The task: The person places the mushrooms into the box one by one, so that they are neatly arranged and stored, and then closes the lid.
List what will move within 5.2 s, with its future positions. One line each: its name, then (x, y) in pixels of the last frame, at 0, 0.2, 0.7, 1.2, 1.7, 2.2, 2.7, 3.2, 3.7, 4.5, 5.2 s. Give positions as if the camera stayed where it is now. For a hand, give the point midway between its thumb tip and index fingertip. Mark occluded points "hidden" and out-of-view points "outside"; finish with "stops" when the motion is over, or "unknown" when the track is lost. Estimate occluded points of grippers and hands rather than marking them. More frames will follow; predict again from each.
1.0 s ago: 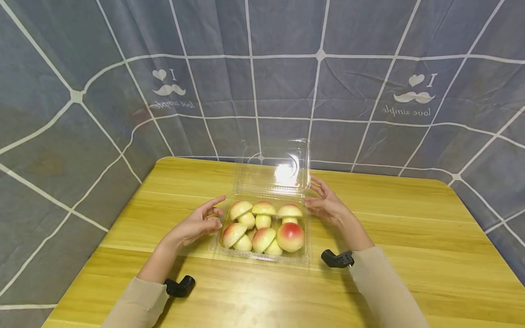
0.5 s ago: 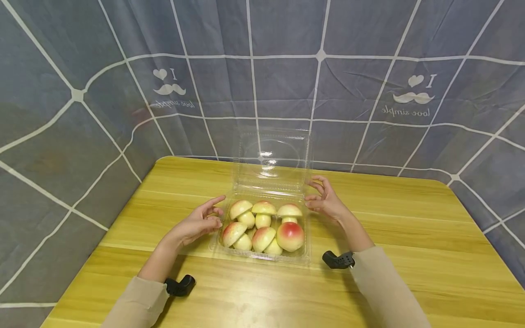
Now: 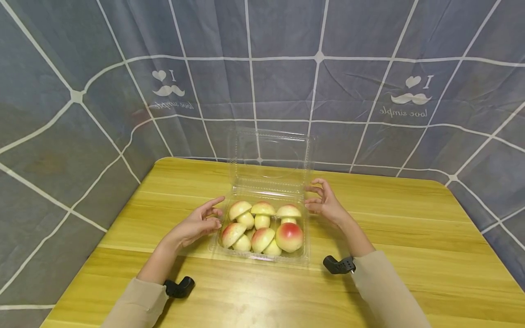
clear plastic clamshell box: (266, 200) (266, 201) (266, 203) (264, 211) (264, 215) (263, 221) stops
left hand: (219, 211) (219, 211) (219, 212) (218, 210) (215, 206) (218, 210) (218, 211) (216, 208) (216, 211) (213, 223) (212, 230)
right hand: (306, 195) (306, 195) (306, 199) (305, 201) (306, 202) (307, 206) (305, 207) (307, 213) (305, 219) (308, 234) (303, 242)

